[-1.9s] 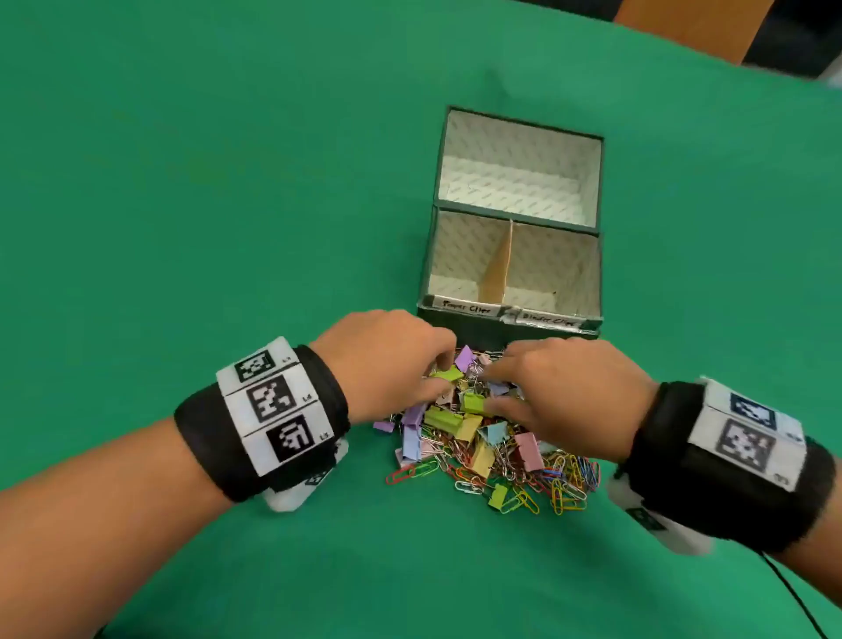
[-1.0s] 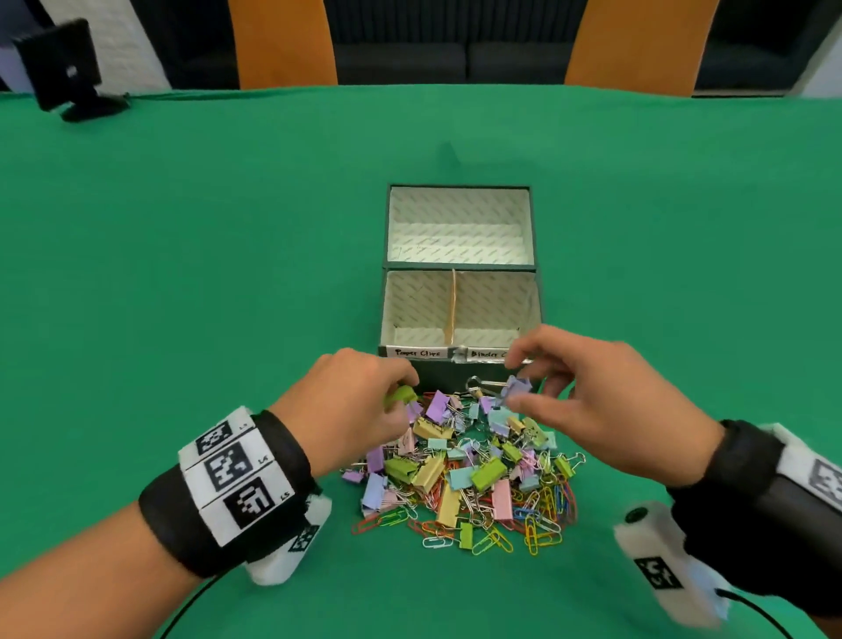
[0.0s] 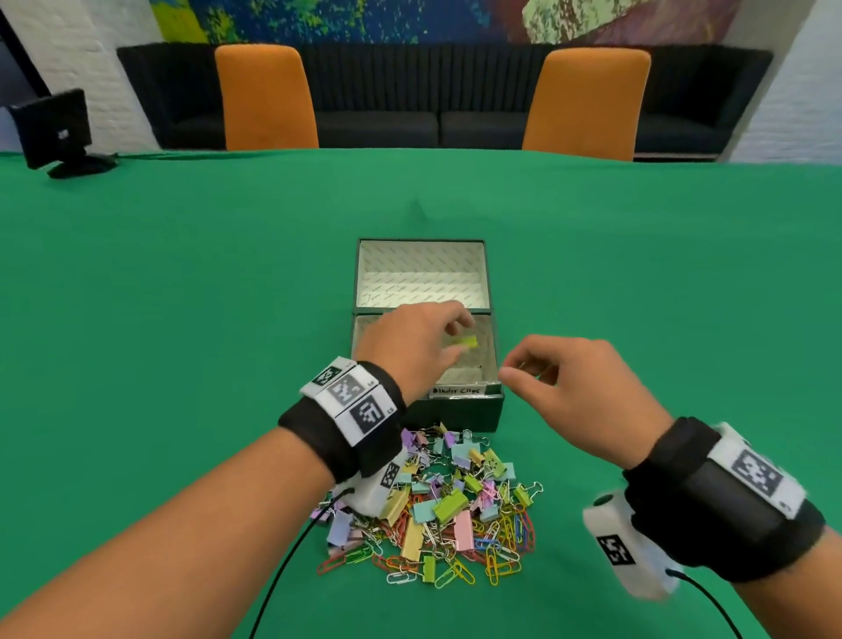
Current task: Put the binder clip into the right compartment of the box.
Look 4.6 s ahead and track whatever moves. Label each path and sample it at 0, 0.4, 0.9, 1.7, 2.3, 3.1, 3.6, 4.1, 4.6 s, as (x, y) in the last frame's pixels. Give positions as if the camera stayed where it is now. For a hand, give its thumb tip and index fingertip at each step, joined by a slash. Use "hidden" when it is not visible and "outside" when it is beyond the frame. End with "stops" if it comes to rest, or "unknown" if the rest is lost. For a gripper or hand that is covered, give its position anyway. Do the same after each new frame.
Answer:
yellow binder clip: (396, 505) (396, 505) (399, 499) (384, 482) (434, 362) (435, 372) stops
light blue binder clip: (462, 453) (462, 453) (468, 462) (475, 430) (463, 331) hidden hidden hidden hidden
teal binder clip: (425, 510) (425, 510) (425, 510) (425, 510) (425, 510) (425, 510) (429, 508) (436, 501) (451, 383)
small green binder clip: hidden hidden hidden hidden hidden hidden (507, 461) (507, 441) hidden
left hand: (474, 345)/(477, 322) (436, 455)/(431, 454) (406, 516)/(410, 482) (391, 494)/(404, 473) (441, 382)/(434, 371) (445, 435)/(458, 437) (441, 526)/(425, 498) (431, 518)/(434, 495) (457, 397)/(439, 380)
right hand: (498, 369)/(506, 379) (476, 438)/(475, 436) (463, 474)/(467, 455) (484, 432)/(458, 420) (466, 337)/(470, 335) (521, 438)/(473, 433) (512, 467)/(479, 443) (517, 454)/(476, 433) (468, 359)/(470, 353)

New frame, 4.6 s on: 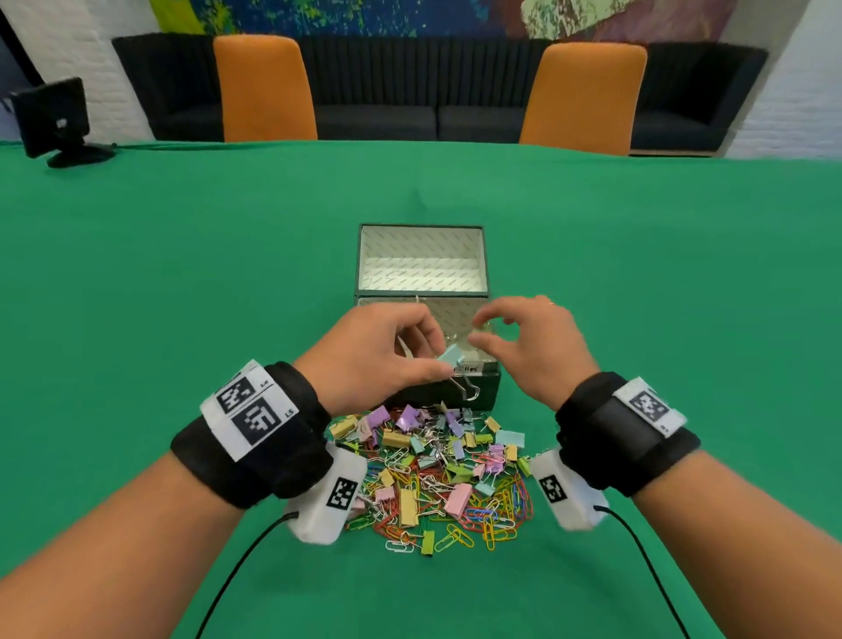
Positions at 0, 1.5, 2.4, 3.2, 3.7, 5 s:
small yellow binder clip: hidden (508, 435) (487, 320) hidden hidden hidden
lime green binder clip: (459, 470) hidden (476, 430) hidden hidden hidden
light blue binder clip: (509, 439) (509, 439) (509, 439) (509, 439) (509, 439) (473, 322)
left hand: (456, 368)/(440, 353) (465, 458)/(480, 459) (474, 431)/(476, 421) (467, 344)/(469, 318) (458, 453)/(477, 438) (435, 388)/(434, 382)
right hand: (466, 337)/(469, 331) (502, 440)/(499, 428) (484, 326)/(482, 312) (524, 394)/(514, 397) (512, 430)/(501, 417) (474, 329)/(470, 307)

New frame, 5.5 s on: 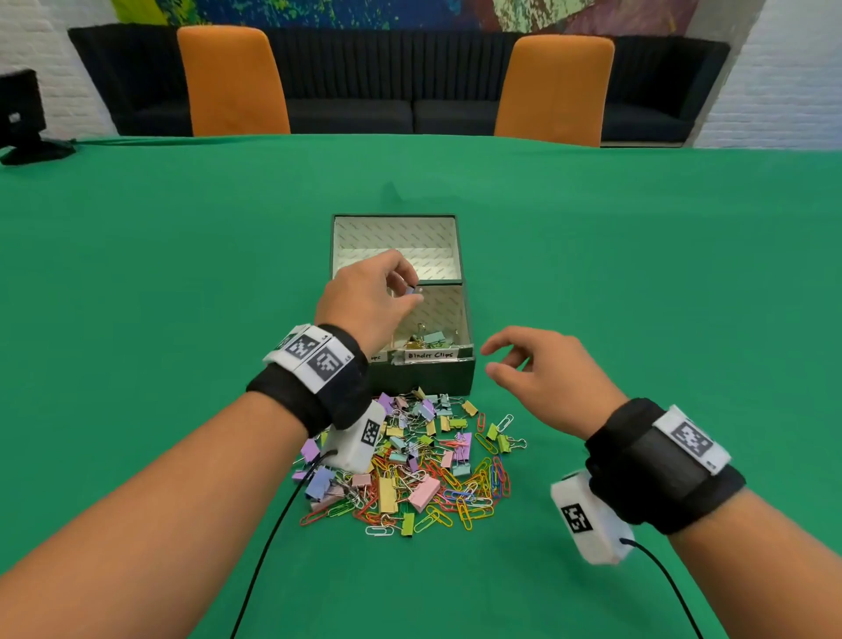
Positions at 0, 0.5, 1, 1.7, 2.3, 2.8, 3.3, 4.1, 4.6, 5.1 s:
large pink binder clip: (424, 491) (424, 491) (430, 486) (400, 356) (422, 270) hidden hidden hidden hidden hidden
small green binder clip: (504, 444) (506, 443) (505, 443) (456, 308) hidden hidden hidden hidden hidden hidden
small yellow binder clip: (470, 408) (470, 408) (470, 408) (470, 408) (470, 408) (470, 408) (472, 395) (476, 370) hidden hidden
small teal binder clip: hidden hidden hidden hidden hidden hidden hidden (442, 414) (434, 341) hidden
left hand: (424, 292)/(416, 287) (458, 418)/(442, 410) (443, 508)/(427, 462) (413, 359)/(412, 354) (432, 274)/(423, 271) (451, 381)/(451, 380) (472, 438)/(481, 430) (437, 415)/(451, 410) (438, 341)/(433, 335) (462, 354)/(465, 337)
right hand: (488, 364)/(480, 356) (513, 451)/(504, 433) (504, 455)/(508, 439) (458, 318)/(456, 303) (490, 334)/(476, 325) (488, 410)/(471, 403) (474, 426)/(467, 420) (474, 379)/(473, 371) (469, 321)/(452, 329) (493, 456)/(488, 440)

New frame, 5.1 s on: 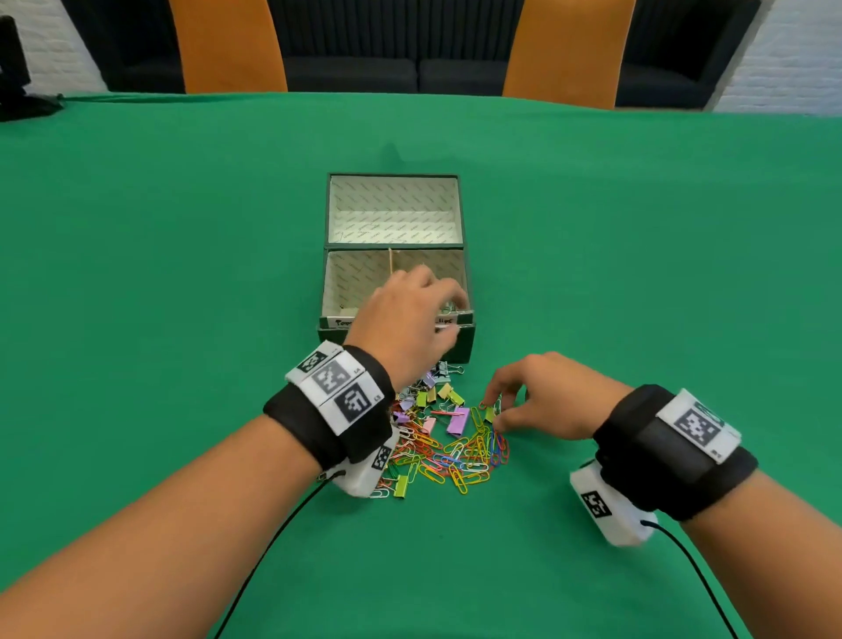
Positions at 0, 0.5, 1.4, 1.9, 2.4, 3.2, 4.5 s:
purple binder clip: (458, 420) (448, 424) (412, 306) (389, 229) hidden hidden hidden
small green binder clip: (489, 415) (490, 422) (461, 322) hidden hidden hidden hidden
small green binder clip: hidden hidden (443, 404) (443, 404) (443, 404) (462, 332) hidden
small pink binder clip: (429, 424) (429, 424) (429, 424) (429, 424) (429, 424) (429, 424) (438, 451)
left hand: (462, 321)/(466, 303) (455, 419)/(463, 417) (429, 303)/(443, 305) (400, 225)/(406, 220) (441, 303)/(450, 289) (427, 416)/(432, 397) (429, 359)/(434, 359)
right hand: (492, 424)/(487, 408) (487, 435)/(487, 414) (464, 331)/(465, 325) (457, 284)/(443, 277) (455, 392)/(447, 384) (458, 344)/(458, 330) (430, 439)/(444, 429)

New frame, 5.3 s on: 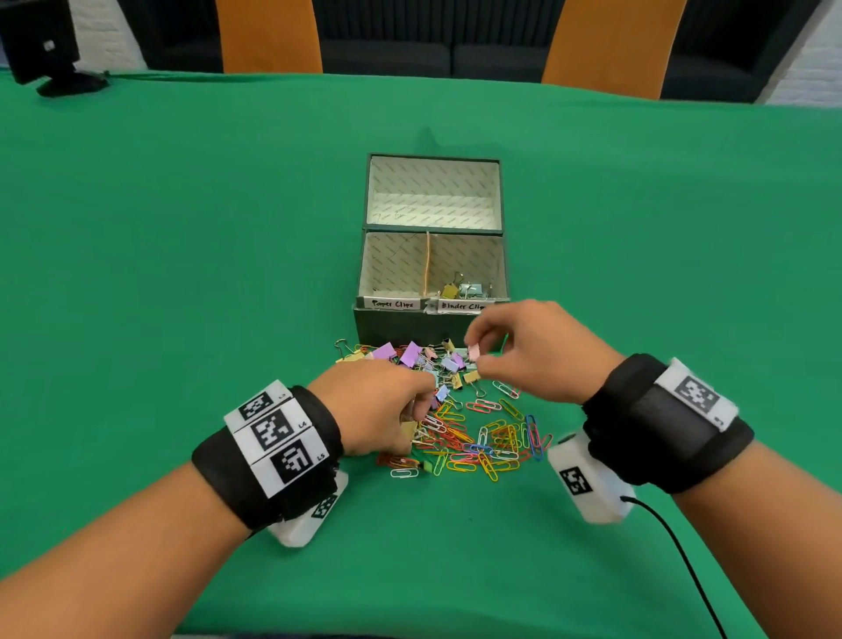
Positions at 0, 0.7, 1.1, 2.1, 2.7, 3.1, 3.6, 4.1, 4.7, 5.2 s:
large yellow binder clip: (407, 432) (449, 246) hidden hidden hidden hidden hidden hidden hidden hidden
small yellow binder clip: (471, 377) (471, 377) (471, 377) hidden (475, 262) hidden hidden hidden hidden hidden
small pale binder clip: hidden hidden hidden hidden (417, 370) (460, 257) hidden hidden hidden hidden
left hand: (410, 438)/(418, 412) (470, 256)/(453, 239) (483, 280)/(475, 263) (421, 408)/(431, 388) (414, 376)/(425, 368) (457, 264)/(460, 255) (473, 302)/(480, 303) (441, 409)/(433, 390) (422, 416)/(421, 400) (394, 410)/(397, 408)
right hand: (476, 361)/(468, 353) (503, 267)/(500, 252) (482, 351)/(474, 349) (476, 386)/(474, 379) (478, 270)/(473, 261) (493, 272)/(474, 276) (484, 370)/(476, 357) (471, 399)/(471, 388) (489, 363)/(486, 367) (489, 237)/(480, 235)

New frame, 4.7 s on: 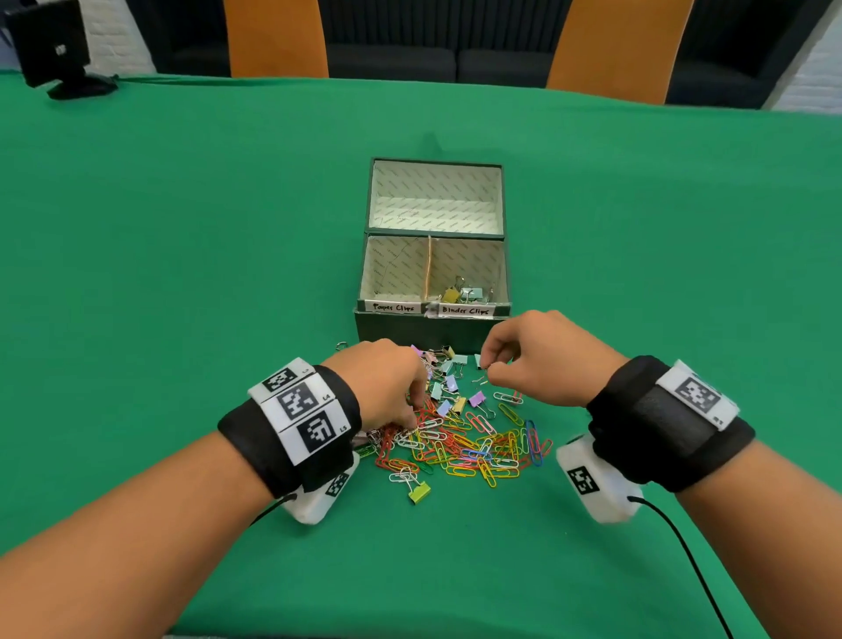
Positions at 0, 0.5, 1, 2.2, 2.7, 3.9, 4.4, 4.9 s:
small teal binder clip: hidden (481, 360) (481, 360) (481, 360) (481, 360) (481, 360) (476, 381) (476, 277)
left hand: (422, 420)/(421, 403) (394, 414)/(397, 412) (461, 301)/(451, 295) (450, 409)/(453, 398) (463, 413)/(461, 400) (459, 321)/(472, 325) (457, 406)/(442, 383) (444, 382)/(446, 374)
right hand: (489, 368)/(486, 371) (491, 242)/(481, 240) (487, 269)/(482, 276) (479, 402)/(482, 392) (481, 392)/(482, 385) (492, 364)/(476, 349) (475, 387)/(473, 370) (479, 275)/(472, 266)

